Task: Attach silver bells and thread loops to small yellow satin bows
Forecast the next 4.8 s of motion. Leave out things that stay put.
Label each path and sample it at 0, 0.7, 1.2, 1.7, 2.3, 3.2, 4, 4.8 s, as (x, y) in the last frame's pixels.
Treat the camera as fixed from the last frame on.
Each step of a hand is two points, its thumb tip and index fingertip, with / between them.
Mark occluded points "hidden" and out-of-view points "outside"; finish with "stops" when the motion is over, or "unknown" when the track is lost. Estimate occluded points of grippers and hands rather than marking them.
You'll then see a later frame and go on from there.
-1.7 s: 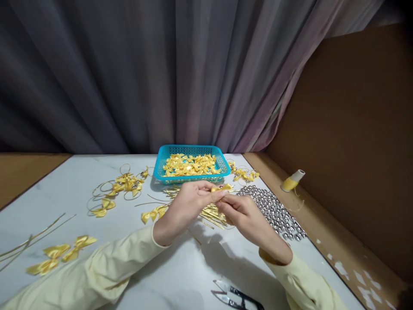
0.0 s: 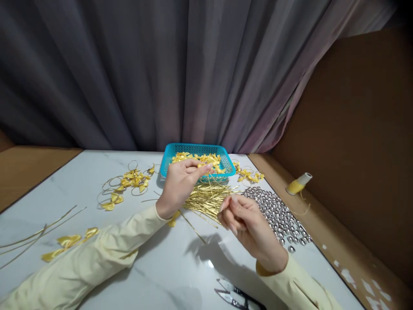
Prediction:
yellow satin bow with bell and gold loop: (208, 168) (210, 173) (217, 179) (217, 181) (228, 185) (224, 184) (224, 183) (224, 199)
left hand: (214, 165)/(209, 170) (215, 167)/(212, 173) (222, 177)/(218, 187) (222, 177)/(221, 187) (230, 186)/(226, 193) (230, 189)/(223, 194) (229, 188)/(225, 195) (228, 200)/(226, 208)
right hand: (231, 196)/(222, 208) (216, 201)/(215, 209) (216, 203)/(213, 195) (214, 201)/(209, 194) (222, 197)/(214, 205) (221, 196)/(215, 206) (219, 198)/(218, 212) (229, 198)/(237, 209)

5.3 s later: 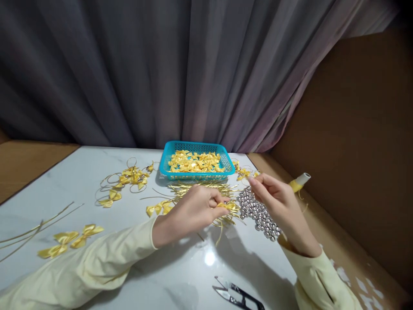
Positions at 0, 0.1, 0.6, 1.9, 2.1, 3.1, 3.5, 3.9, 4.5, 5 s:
yellow satin bow with bell and gold loop: (228, 208) (228, 207) (234, 226) (236, 227) (236, 227) (239, 218) (238, 217) stops
needle with thin yellow thread: (244, 179) (244, 179) (232, 198) hidden hidden hidden hidden hidden hidden hidden
left hand: (228, 208)/(224, 215) (229, 209)/(225, 213) (235, 232)/(225, 232) (242, 238)/(234, 238) (242, 239)/(235, 236) (238, 222)/(232, 228) (239, 221)/(236, 228) (238, 224)/(233, 225) (239, 222)/(233, 224) (235, 220)/(230, 221)
right hand: (249, 182)/(255, 198) (250, 179)/(253, 195) (236, 189)/(246, 203) (245, 228)/(246, 233) (246, 228)/(248, 232) (247, 217)/(249, 223) (248, 216)/(250, 222) (245, 215)/(249, 222) (252, 216)/(251, 222) (251, 214)/(249, 221)

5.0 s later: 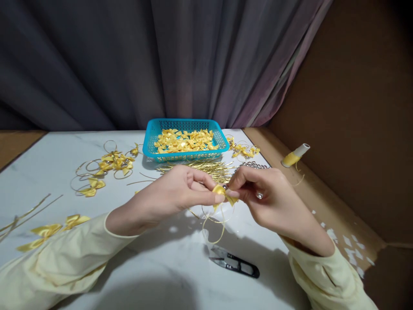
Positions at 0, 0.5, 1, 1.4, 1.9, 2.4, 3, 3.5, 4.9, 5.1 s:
yellow satin bow with bell and gold loop: (224, 195) (224, 193) (223, 192) (223, 194) (221, 195) (223, 199) (226, 205) (227, 210) stops
needle with thin yellow thread: hidden hidden hidden hidden (225, 192) (234, 184) (249, 165) (247, 169) stops
left hand: (220, 202)/(215, 203) (225, 203)/(223, 199) (228, 196)/(214, 203) (222, 202)/(212, 203) (223, 205)/(213, 205) (222, 209)/(212, 211) (229, 212)/(212, 215) (229, 219)/(213, 219) (228, 219)/(213, 222) (227, 221)/(215, 224)
right hand: (241, 193)/(238, 201) (249, 197)/(241, 201) (247, 196)/(238, 200) (245, 196)/(240, 203) (250, 194)/(232, 203) (263, 183)/(242, 197) (275, 151)/(261, 157) (273, 144)/(263, 151) (271, 146)/(261, 151) (267, 148)/(258, 152)

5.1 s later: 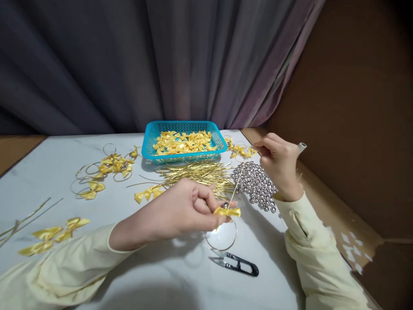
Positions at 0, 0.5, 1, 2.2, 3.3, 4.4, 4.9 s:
yellow satin bow with bell and gold loop: (227, 212) (224, 205) (223, 209) (221, 207) (207, 230) (209, 234) (214, 230)
needle with thin yellow thread: (243, 171) (235, 193) hidden hidden (213, 209) (224, 208) (231, 211)
left hand: (225, 222)/(214, 225) (223, 215)/(214, 219) (222, 220)/(212, 221) (224, 211)/(218, 229) (219, 235)/(208, 259) (218, 242)/(202, 252) (223, 229)/(214, 254)
right hand: (264, 149)/(255, 154) (237, 204)/(244, 195) (231, 218)/(239, 226) (229, 217)/(236, 225) (212, 211)/(221, 225) (221, 201)/(243, 224) (225, 199)/(243, 226)

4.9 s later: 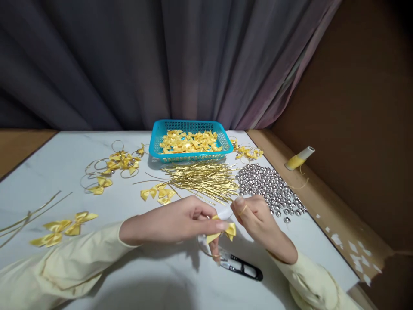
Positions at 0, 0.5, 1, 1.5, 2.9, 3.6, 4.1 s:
yellow satin bow with bell and gold loop: (221, 229) (219, 225) (217, 217) (216, 218) (209, 238) (211, 234) (211, 233)
black thread snips: (240, 267) (240, 267) (240, 267) (240, 267) (238, 254) (223, 245) (223, 245)
needle with thin yellow thread: (237, 211) (239, 216) (253, 211) (263, 202) (242, 224) stops
right hand: (232, 199)/(249, 227) (224, 210)/(229, 236) (236, 209)/(230, 231) (246, 196)/(243, 216) (251, 258)/(243, 260) (227, 253)/(237, 267) (225, 251)/(235, 266)

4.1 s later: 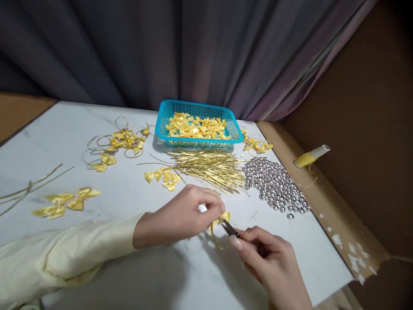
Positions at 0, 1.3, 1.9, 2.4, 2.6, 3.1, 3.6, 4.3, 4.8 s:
yellow satin bow with bell and gold loop: (219, 220) (218, 221) (219, 219) (219, 219) (220, 219) (219, 219) (219, 217) (219, 215) (224, 207)
black thread snips: (235, 234) (234, 232) (233, 229) (233, 228) (234, 227) (232, 226) (235, 226) (242, 227) (267, 222)
left hand: (222, 208)/(219, 227) (221, 208)/(216, 229) (222, 205)/(211, 224) (223, 203)/(209, 221) (222, 202)/(208, 220) (224, 203)/(208, 222) (224, 201)/(210, 222) (225, 198)/(210, 219) (224, 196)/(211, 217)
right hand: (234, 240)/(241, 255) (234, 230)/(240, 249) (234, 229)/(240, 246) (235, 228)/(241, 247) (237, 227)/(242, 244) (234, 228)/(240, 246) (237, 226)/(243, 245) (243, 219)/(247, 243) (263, 214)/(264, 228)

